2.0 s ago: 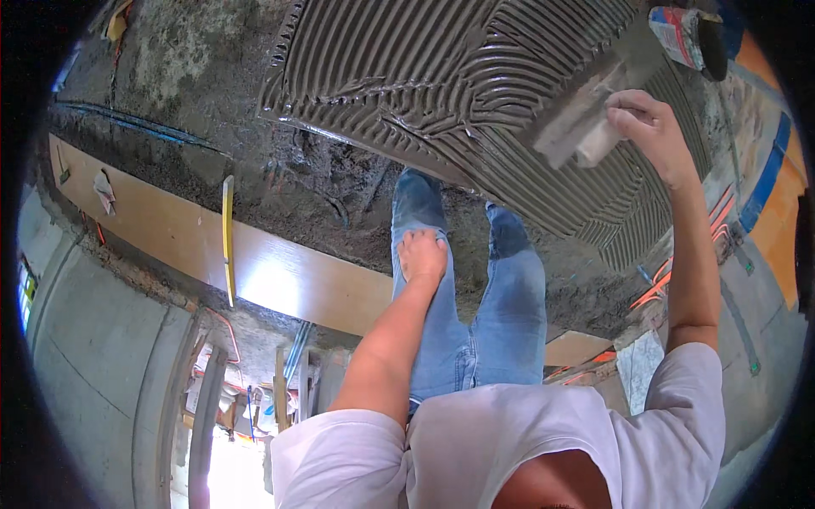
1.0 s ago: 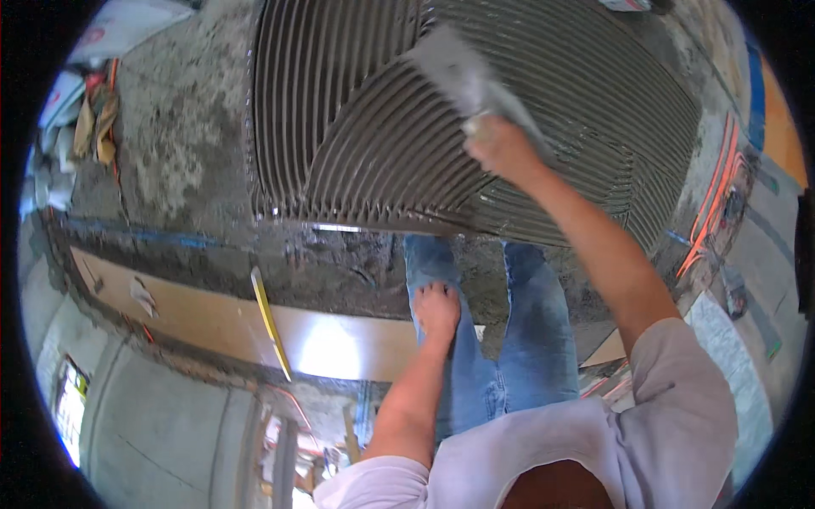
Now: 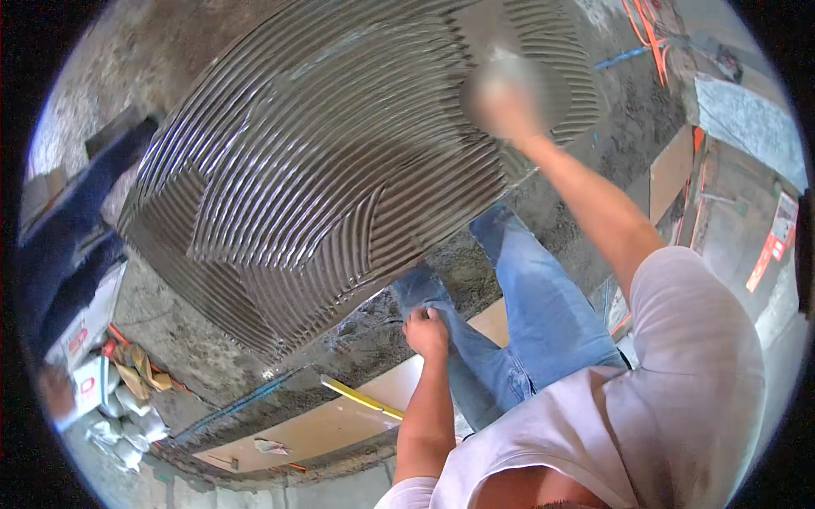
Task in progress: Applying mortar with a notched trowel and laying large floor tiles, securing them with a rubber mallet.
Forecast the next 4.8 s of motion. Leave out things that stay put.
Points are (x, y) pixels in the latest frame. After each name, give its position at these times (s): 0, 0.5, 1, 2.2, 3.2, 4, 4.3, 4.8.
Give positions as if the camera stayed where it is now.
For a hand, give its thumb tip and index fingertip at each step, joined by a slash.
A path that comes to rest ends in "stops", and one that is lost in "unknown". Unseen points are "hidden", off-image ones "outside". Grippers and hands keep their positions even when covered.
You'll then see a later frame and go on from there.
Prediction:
notched steel trowel: (499, 64) (562, 51) (655, 52) (661, 46) (608, 8) (661, 100) (675, 97) hidden
left hand: (432, 312)/(425, 313) (425, 307)/(416, 309) (432, 289)/(427, 288) (602, 263)/(595, 269) (674, 207)/(671, 208) (689, 113)/(687, 111) (692, 98)/(691, 95) (671, 47)/(669, 46)
right hand: (475, 104)/(478, 99) (472, 128)/(464, 114) (615, 48)/(606, 53) (637, 84)/(628, 74) (603, 29)/(591, 25) (626, 98)/(618, 100) (667, 88)/(664, 96) outside

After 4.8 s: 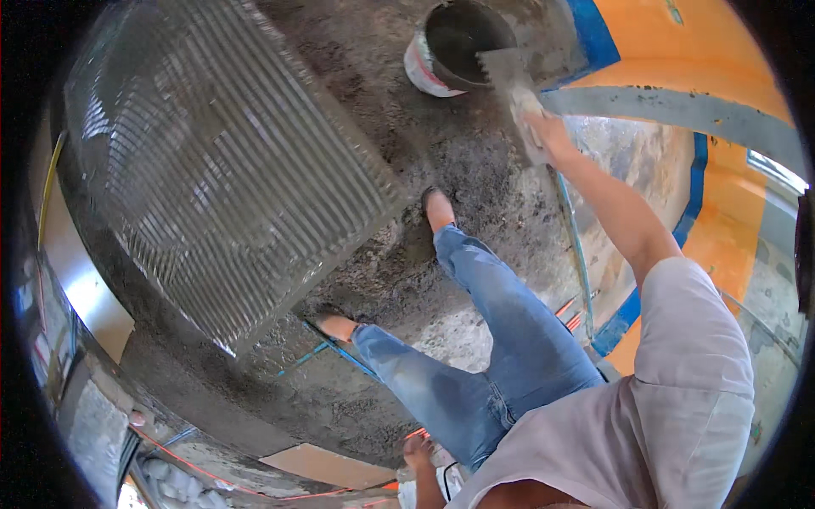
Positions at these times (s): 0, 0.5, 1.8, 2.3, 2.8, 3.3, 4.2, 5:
notched steel trowel: (517, 104) (544, 121) stops
large wood-grain floor tile: (210, 172) (210, 172) (210, 172) (213, 154) (223, 149) (311, 89) (202, 229) (113, 336)
left hand: (417, 436)/(418, 434) (434, 421)/(431, 419) (251, 384)/(254, 379) (222, 334)/(240, 326) (228, 324)/(243, 315) (290, 280)/(307, 273) (284, 298)/(293, 290) unknown
right hand: (526, 121)/(525, 117) (548, 141)/(550, 136) (413, 148)/(395, 177) (419, 146)/(427, 154) (422, 154)/(434, 161) (605, 144)/(594, 151) (703, 360)/(690, 366) outside

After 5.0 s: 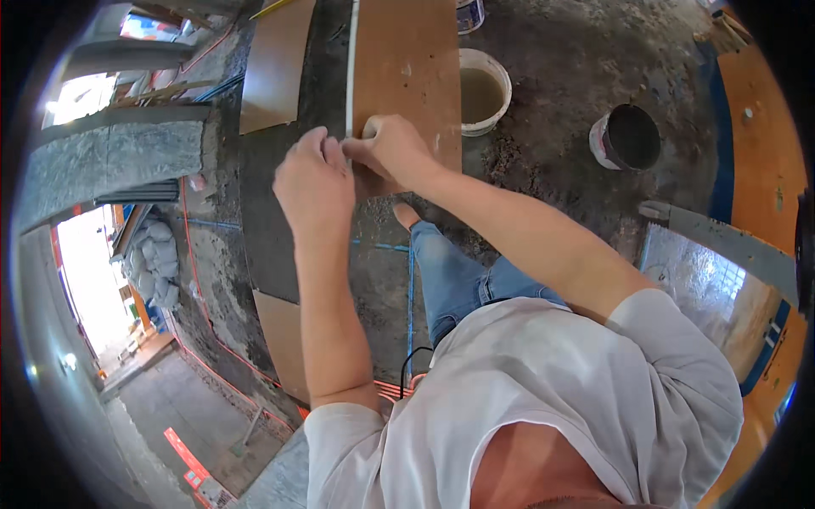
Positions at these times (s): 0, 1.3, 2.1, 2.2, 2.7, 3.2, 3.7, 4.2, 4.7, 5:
large wood-grain floor tile: (405, 70) (388, 78) (374, 144) (356, 162) (312, 234) (298, 276) (283, 286) (261, 272) (254, 250) (256, 240)
left hand: (329, 137)/(319, 131) (294, 172)/(297, 175) (294, 240)/(299, 247) (286, 258)/(291, 264) (268, 313)/(273, 316) (264, 344)/(270, 346) (255, 345)/(260, 347) (239, 330)/(243, 332) (231, 298)/(232, 300) (231, 290)/(232, 292)
right hand: (349, 148)/(366, 149) (507, 177)/(510, 189) (551, 246)/(553, 260) (524, 273)/(527, 289) (449, 342)/(461, 344) (420, 368)/(426, 375) (391, 378)/(397, 386) (336, 361)/(351, 365) (302, 342)/(310, 350) (297, 328)/(306, 334)

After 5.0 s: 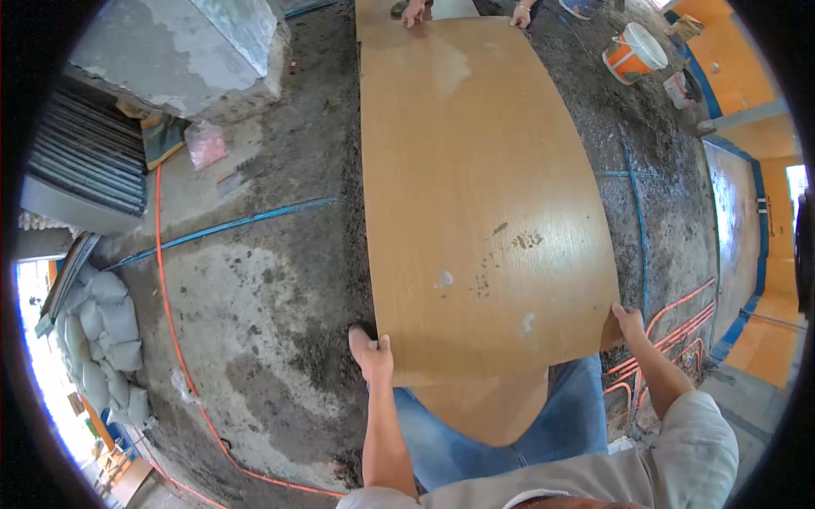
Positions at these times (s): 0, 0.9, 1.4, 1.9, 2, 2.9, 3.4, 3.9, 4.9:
large wood-grain floor tile: (474, 185) (474, 186) (470, 188) (467, 184) (466, 185) (461, 189) (463, 184) (463, 191) (463, 290)
left hand: (384, 336)/(377, 344) (386, 312)/(391, 321) (380, 306)/(385, 314) (378, 302)/(381, 310) (377, 302)/(380, 309) (371, 305)/(373, 311) (370, 304)/(372, 308) (367, 306)/(370, 310) (373, 288)/(371, 300)
right hand: (615, 307)/(619, 314) (593, 283)/(594, 287) (586, 281)/(588, 284) (584, 280)/(587, 284) (583, 280)/(586, 286) (575, 283)/(576, 286) (568, 278)/(568, 284) (566, 278)/(565, 288) (564, 273)/(565, 275)

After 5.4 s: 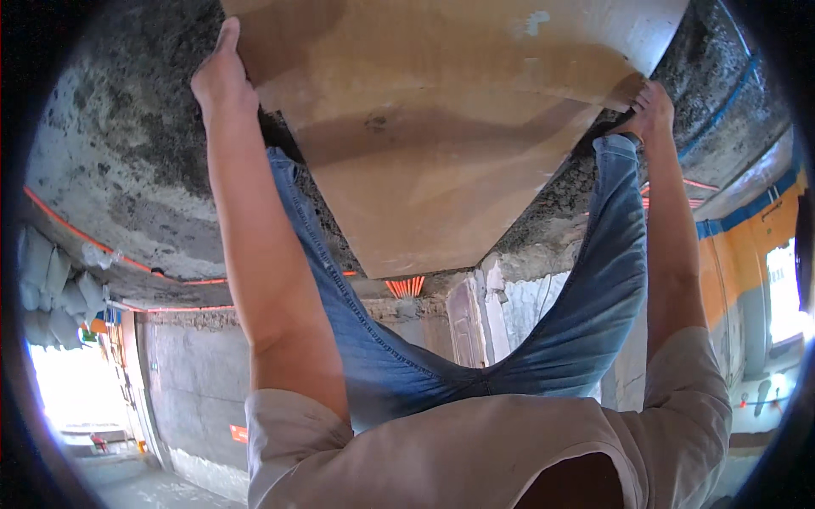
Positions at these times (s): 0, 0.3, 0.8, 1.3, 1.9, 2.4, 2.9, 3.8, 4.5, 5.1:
large wood-grain floor tile: (452, 32) (500, 22) (545, 6) (557, 7) outside (543, 4) (535, 14) (425, 37) (483, 17) outside
left hand: (233, 21)/(233, 40) (219, 4)/(273, 5) outside/(246, 24) outside/(266, 17) (247, 4)/(241, 29) (247, 2)/(240, 30) outside/(242, 29) (242, 13)/(236, 30) (252, 1)/(254, 28) outside/(266, 17)
right hand: (646, 78)/(640, 80) (654, 80)/(644, 78) (659, 82)/(649, 79) (382, 131)/(399, 92) (335, 85)/(330, 85) (320, 85)/(318, 86) (322, 90)/(328, 90) (306, 94)/(313, 92) (317, 85)/(327, 85) (508, 147)/(516, 137)

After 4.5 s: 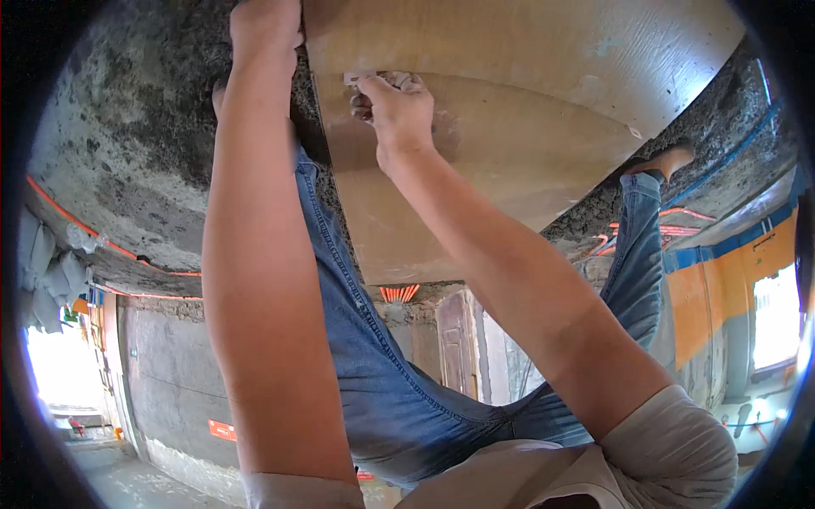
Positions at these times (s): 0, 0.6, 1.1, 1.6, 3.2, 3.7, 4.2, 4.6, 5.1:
large wood-grain floor tile: (535, 32) (570, 10) hidden hidden hidden hidden hidden hidden hidden
left hand: outside outside (396, 71)/(364, 82) (560, 207)/(488, 146) unknown
right hand: (364, 77)/(376, 78) (558, 178)/(564, 168) (646, 271)/(655, 260) (661, 297)/(666, 289) (794, 274)/(790, 272) unknown

